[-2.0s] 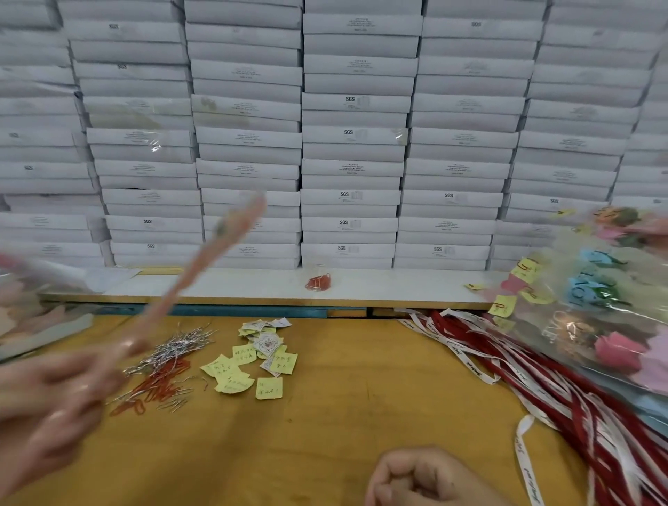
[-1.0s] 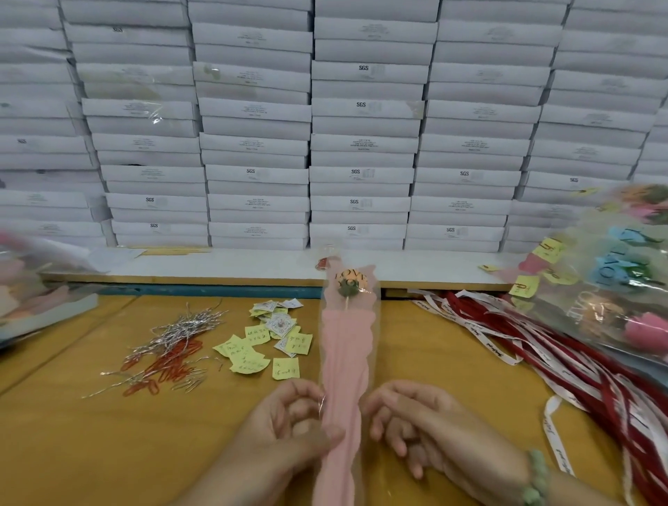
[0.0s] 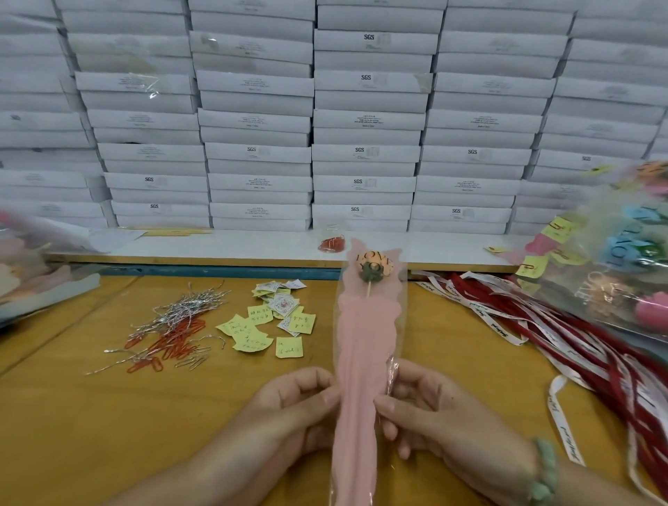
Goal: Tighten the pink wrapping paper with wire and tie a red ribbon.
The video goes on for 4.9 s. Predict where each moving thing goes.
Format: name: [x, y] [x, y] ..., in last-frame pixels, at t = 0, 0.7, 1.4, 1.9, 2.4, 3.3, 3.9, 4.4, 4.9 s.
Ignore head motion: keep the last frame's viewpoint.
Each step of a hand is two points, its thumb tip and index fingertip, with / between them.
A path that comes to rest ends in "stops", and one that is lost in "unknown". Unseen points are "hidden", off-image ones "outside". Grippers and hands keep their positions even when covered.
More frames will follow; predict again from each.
rose in pink paper and clear sleeve: [362, 381] [357, 373] [370, 387] [374, 388] [370, 400] [354, 393] hidden hidden [345, 381]
left hand: [352, 414]/[350, 404] [360, 452]/[361, 399] [364, 474]/[361, 422] [360, 452]/[362, 427] [363, 458]/[364, 427] [358, 447]/[385, 400] unknown
right hand: [370, 410]/[355, 395] [367, 410]/[364, 409] [367, 440]/[359, 404] [367, 445]/[354, 389] [359, 459]/[346, 382] [360, 395]/[348, 381] [207, 331]/[203, 317] [207, 313]/[200, 313] [338, 364]/[328, 362]

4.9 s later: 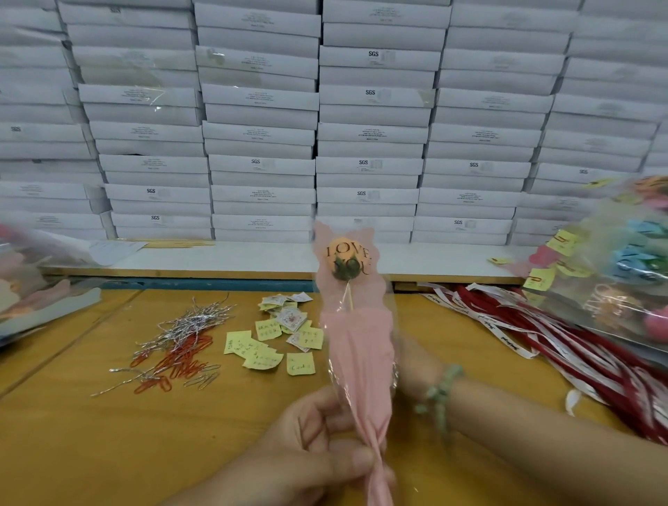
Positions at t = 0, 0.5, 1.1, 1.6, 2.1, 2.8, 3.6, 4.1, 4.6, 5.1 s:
rose in pink paper and clear sleeve: [367, 402] [359, 386] [362, 385] [366, 388] [368, 393] [364, 388] [374, 387] [370, 384] [374, 384] [369, 389]
silver twist-tie wire: hidden [383, 381] [364, 418] [375, 420] [375, 421] [363, 418] [362, 423] [366, 412] [370, 418] [369, 422]
left hand: [386, 470]/[395, 407] [376, 465]/[374, 404] [382, 469]/[376, 416] [383, 483]/[375, 416] [388, 481]/[382, 419] [385, 478]/[378, 414] [379, 465]/[369, 426] [359, 435]/[370, 431] [371, 452]/[367, 429] [382, 453]/[377, 445]
right hand: [352, 381]/[343, 379] [396, 397]/[390, 387] [378, 427]/[364, 416] [377, 433]/[368, 407] [391, 416]/[391, 385] [380, 434]/[369, 390] [377, 427]/[364, 391] [378, 421]/[360, 384] [377, 429]/[357, 388] [371, 433]/[360, 401]

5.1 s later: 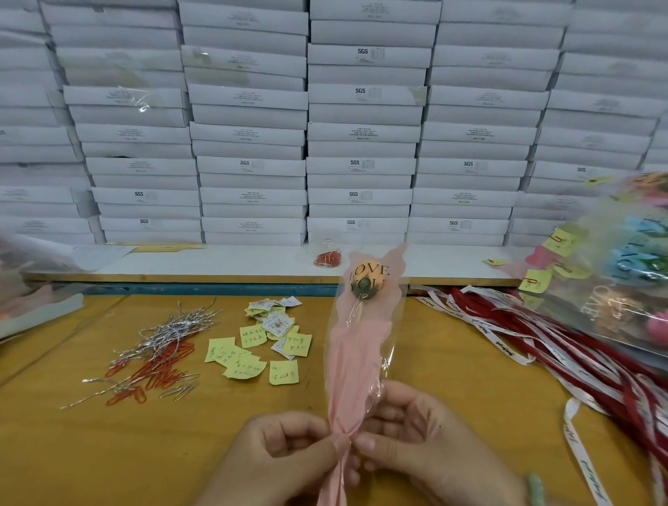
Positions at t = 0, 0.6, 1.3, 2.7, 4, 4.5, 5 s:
left hand: [359, 475]/[357, 463] [362, 497]/[352, 465] [350, 487]/[354, 435] [343, 440]/[351, 426] [348, 445]/[352, 421] unknown
right hand: [350, 451]/[340, 414] [349, 431]/[352, 424] [346, 439]/[355, 433] [350, 455]/[346, 454] [346, 475]/[345, 467] unknown

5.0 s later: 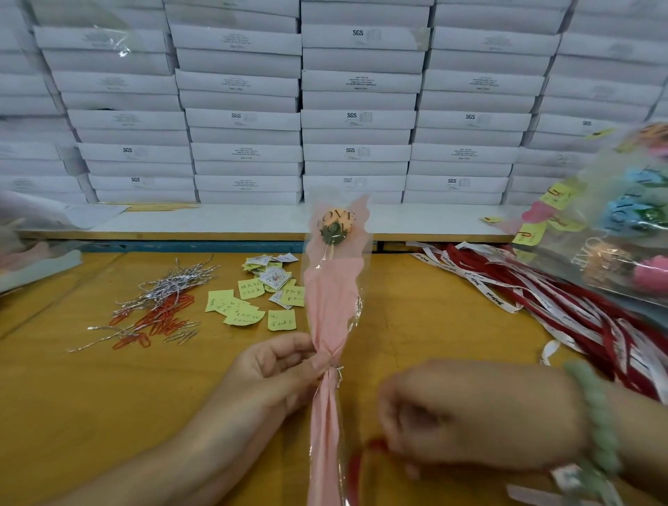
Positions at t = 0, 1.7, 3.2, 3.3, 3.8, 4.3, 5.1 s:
red satin ribbon: hidden hidden hidden hidden [344, 413] [304, 414] [336, 389]

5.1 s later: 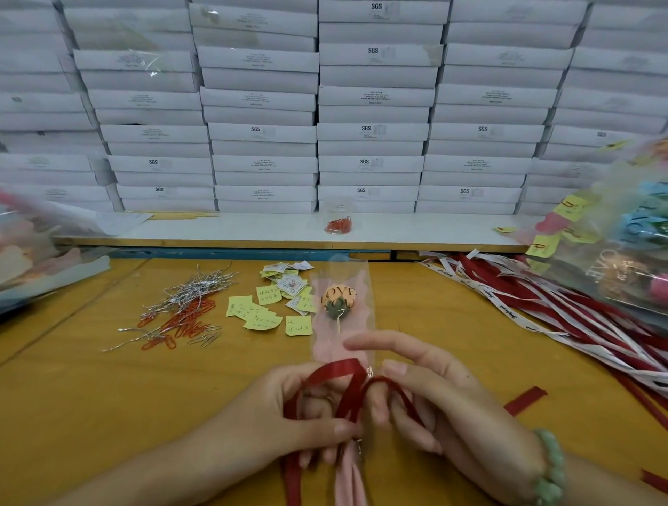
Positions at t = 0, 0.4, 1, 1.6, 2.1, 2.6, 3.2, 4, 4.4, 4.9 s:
rose in pink paper and clear sleeve: [344, 402] [337, 406] [336, 405] [363, 402] [334, 407] stops
silver twist-tie wire: [357, 444] [349, 447] [333, 451] [377, 449] [334, 442] stops
red satin ribbon: [355, 391] [356, 377] [341, 402] [367, 392] [369, 375] [356, 365] [350, 394] [344, 385] [344, 408] [348, 416]
left hand: [362, 429]/[369, 403] [351, 390]/[343, 415] [337, 398]/[349, 368] [357, 431]/[370, 342] [352, 404]/[368, 373] [338, 396]/[351, 366] [353, 410]/[370, 393] [331, 381]/[328, 372] [347, 409]/[341, 387] [348, 417]/[349, 399]
right hand: [382, 363]/[347, 355] [442, 312]/[430, 333] [363, 408]/[345, 431] [400, 369]/[371, 302] [400, 340]/[392, 296] [360, 425]/[382, 416] [398, 320]/[353, 304] [359, 395]/[351, 407] [345, 426]/[359, 393] [339, 436]/[345, 422]

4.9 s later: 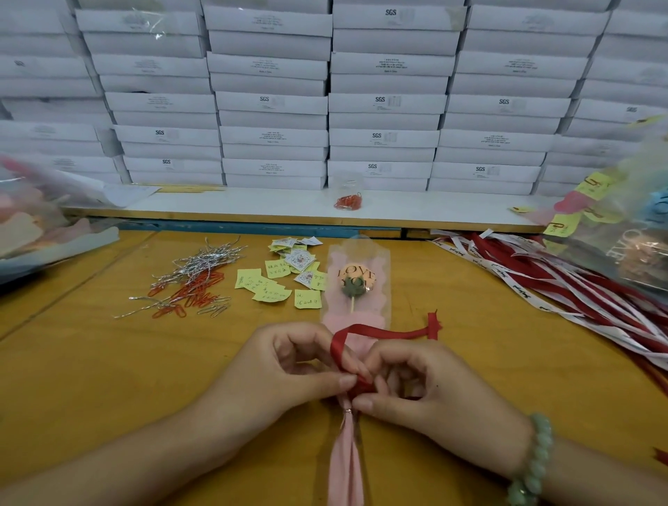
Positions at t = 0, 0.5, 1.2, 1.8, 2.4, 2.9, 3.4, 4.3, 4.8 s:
red satin ribbon: [359, 385] [368, 377] [364, 380] [366, 370] [369, 391] [350, 375] [360, 376] [356, 392] [358, 383]
left hand: [359, 385]/[360, 368] [359, 385]/[357, 369] [360, 398]/[359, 378] [367, 405]/[364, 386] [362, 393]/[354, 383] [297, 344]/[312, 304] [342, 381]/[322, 382] [331, 397]/[296, 414] [337, 405]/[307, 422]
right hand: [349, 404]/[355, 392] [364, 377]/[375, 371] [361, 385]/[363, 384] [403, 332]/[361, 315] [407, 347]/[401, 350] [376, 386]/[387, 385] [393, 361]/[434, 386] [393, 403]/[418, 414] [383, 391]/[412, 381]

